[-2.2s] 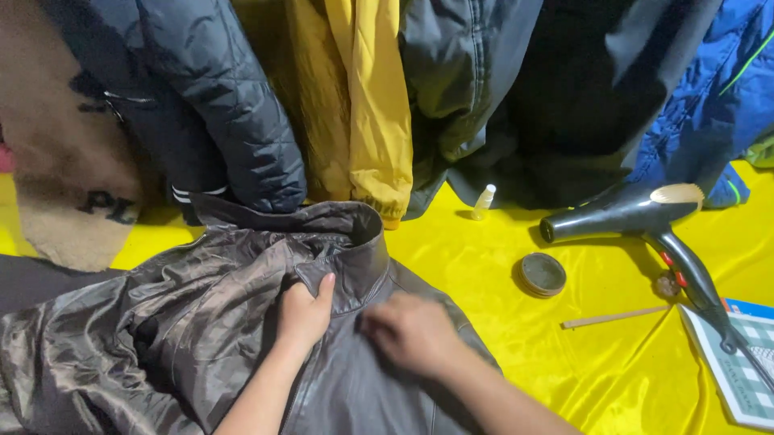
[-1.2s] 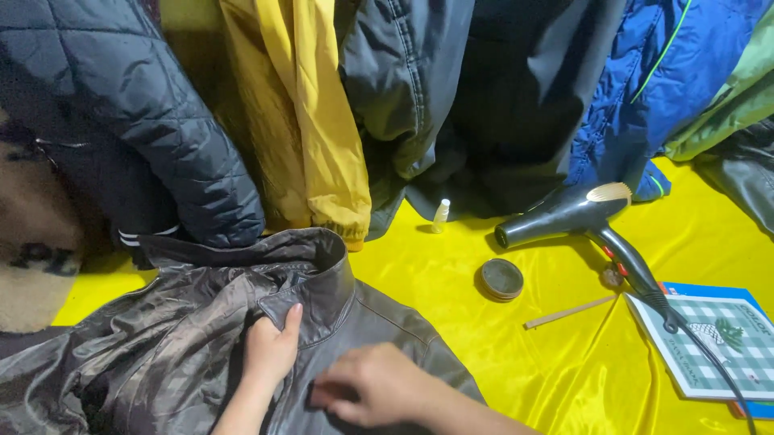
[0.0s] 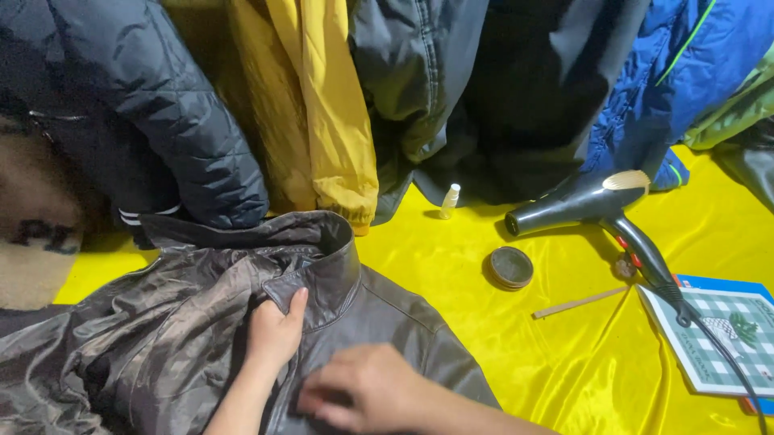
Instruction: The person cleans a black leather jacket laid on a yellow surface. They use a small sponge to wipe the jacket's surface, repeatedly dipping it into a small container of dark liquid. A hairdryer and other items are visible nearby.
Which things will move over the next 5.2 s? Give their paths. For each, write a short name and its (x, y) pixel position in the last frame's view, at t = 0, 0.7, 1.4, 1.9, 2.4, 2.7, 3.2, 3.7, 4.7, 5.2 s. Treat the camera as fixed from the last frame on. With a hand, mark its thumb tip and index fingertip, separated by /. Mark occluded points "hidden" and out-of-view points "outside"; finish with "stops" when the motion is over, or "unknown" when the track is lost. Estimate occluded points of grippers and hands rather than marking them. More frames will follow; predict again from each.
dark leather jacket: (230, 338) (229, 343) (230, 345) (230, 343) (236, 334) (230, 345) (234, 352) (237, 353) (244, 330) (243, 334)
small stained orange sponge: (311, 402) (311, 407) (328, 397) (335, 350) (364, 312) (345, 342) (348, 412) (384, 355) hidden hidden
left hand: (303, 292)/(300, 314) (305, 291)/(296, 326) (304, 292)/(300, 320) (303, 293)/(297, 312) (311, 294)/(304, 307) (333, 320)/(310, 312) (320, 301)/(302, 332) (343, 317)/(290, 332) (339, 314)/(303, 331) (340, 315)/(301, 340)
right hand: (307, 411)/(306, 402) (309, 415)/(305, 398) (334, 407)/(322, 389) (330, 357)/(332, 349) (360, 325)/(360, 318) (349, 351)/(342, 343) (351, 422)/(347, 410) (391, 376)/(388, 370) (409, 323)/(402, 313) (395, 316)/(389, 311)

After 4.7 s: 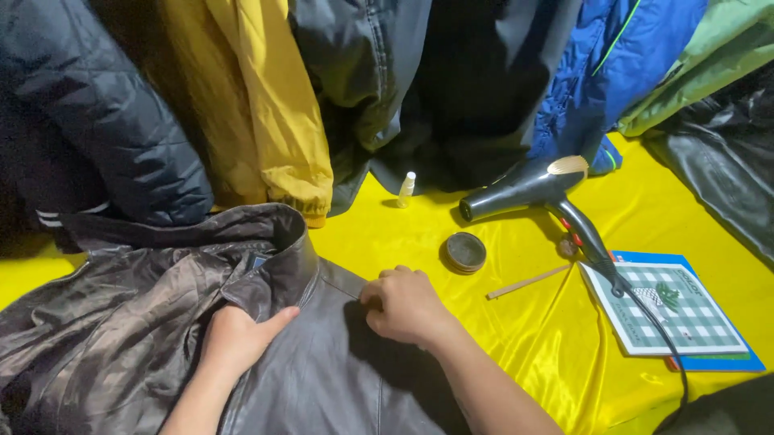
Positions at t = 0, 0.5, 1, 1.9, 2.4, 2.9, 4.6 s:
dark leather jacket: (193, 335) (192, 339) (185, 341) (182, 345) (180, 342) (184, 338) (196, 328)
small stained orange sponge: hidden hidden hidden hidden hidden (321, 383) (350, 346)
left hand: (298, 310)/(260, 331) (298, 312)/(258, 340) (297, 311)/(264, 331) (298, 311)/(254, 337) (297, 311)/(264, 325) (297, 313)/(249, 338) (298, 307)/(268, 305)
right hand: (370, 315)/(362, 305) (355, 309)/(350, 304) (337, 304)/(328, 298) (363, 321)/(357, 313) (351, 302)/(343, 297) (332, 401)/(320, 390) unknown

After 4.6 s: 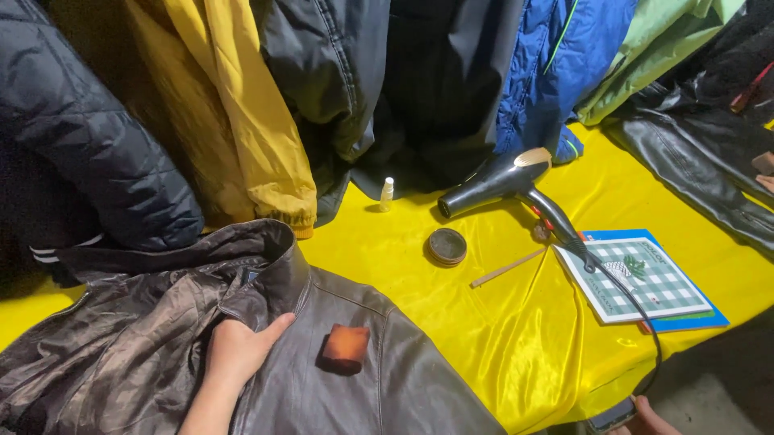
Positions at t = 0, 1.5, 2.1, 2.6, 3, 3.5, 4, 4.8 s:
dark leather jacket: (193, 347) (180, 357) (173, 365) (167, 375) (156, 396) (172, 389) stops
small stained orange sponge: (345, 347) (345, 347) (345, 347) (345, 347) (345, 347) (332, 360) (344, 278) (323, 370)
left hand: (292, 317)/(262, 319) (256, 344)/(228, 323) (258, 345)/(241, 349) (257, 346)/(238, 352) (263, 338)/(242, 331) (306, 318)/(284, 316) (293, 316)/(274, 326) (287, 314)/(271, 324)

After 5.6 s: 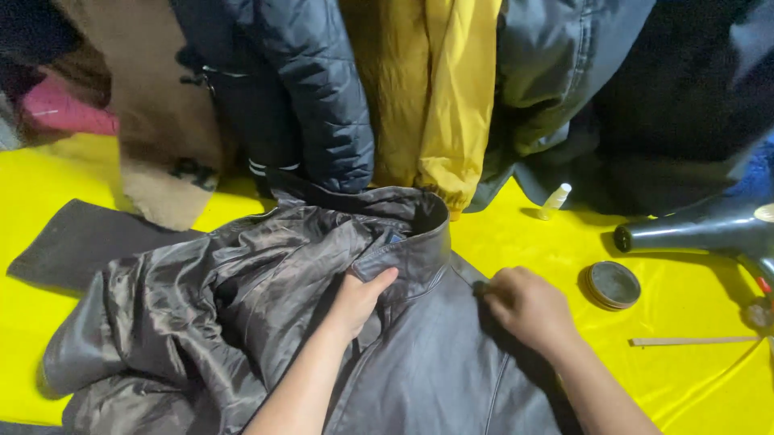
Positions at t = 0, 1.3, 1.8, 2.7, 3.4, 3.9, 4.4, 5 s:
left hand: (394, 269)/(391, 249) (407, 269)/(409, 261) (407, 269)/(408, 270) (407, 269)/(410, 268) (399, 264)/(401, 255) (394, 265)/(387, 253) (396, 264)/(399, 257) (421, 271)/(431, 254)
right hand: (487, 303)/(484, 296) (449, 343)/(448, 326) (450, 344)/(446, 327) (464, 338)/(459, 324) (443, 364)/(444, 360) (481, 318)/(481, 307) (446, 371)/(444, 363) (494, 277)/(498, 265)

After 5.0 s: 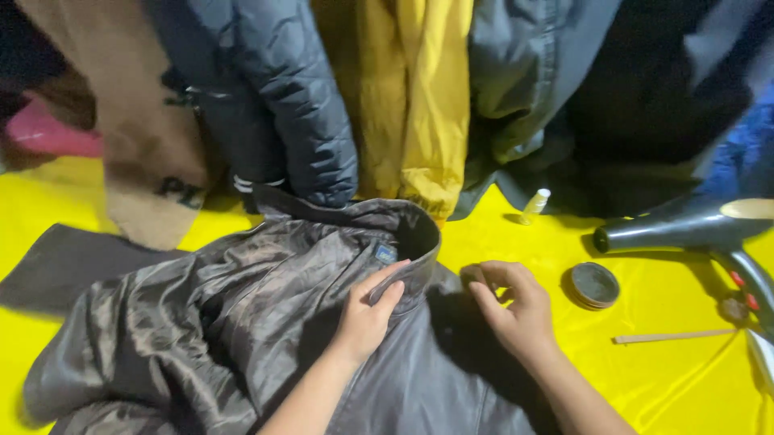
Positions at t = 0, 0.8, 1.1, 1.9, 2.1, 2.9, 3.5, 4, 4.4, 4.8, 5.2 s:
dark leather jacket: (302, 332) (317, 317) (314, 317) (314, 318) (317, 314) (315, 315) (324, 304) stops
small stained orange sponge: (481, 280) hidden hidden hidden hidden hidden (527, 261) (596, 270) (593, 271) hidden hidden
left hand: (399, 283)/(410, 266) (446, 315)/(455, 299) (437, 317)/(448, 290) (444, 316)/(452, 307) (430, 317)/(438, 292) (440, 320)/(447, 302) stops
right hand: (472, 286)/(476, 274) (443, 313)/(443, 311) (463, 298)/(461, 301) (456, 298)/(455, 297) (457, 300)/(458, 299) (448, 307)/(451, 308) (520, 257)/(519, 255) (589, 266)/(587, 262) (586, 269)/(580, 266) (584, 275)/(576, 271) (587, 276)/(578, 270)

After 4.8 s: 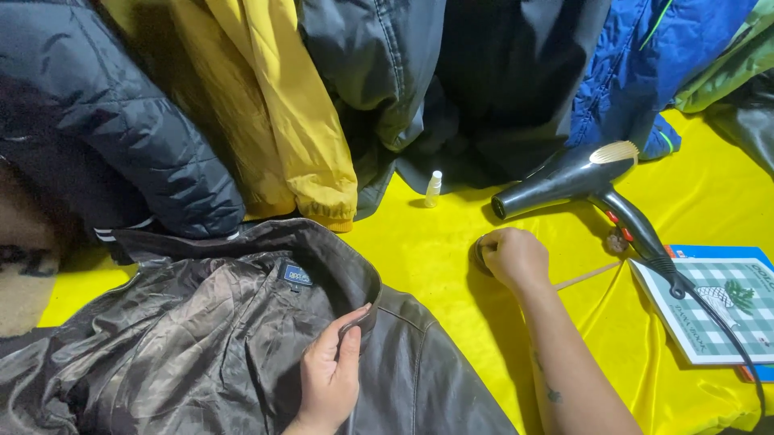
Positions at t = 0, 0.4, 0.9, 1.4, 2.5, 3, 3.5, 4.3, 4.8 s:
right hand: (490, 246)/(484, 243) (493, 247)/(486, 241) (499, 247)/(489, 244) (500, 246)/(489, 241) (380, 317)/(377, 312) (381, 307)/(383, 310) (373, 326)/(376, 326) (375, 318)/(374, 318) (371, 324)/(371, 324)

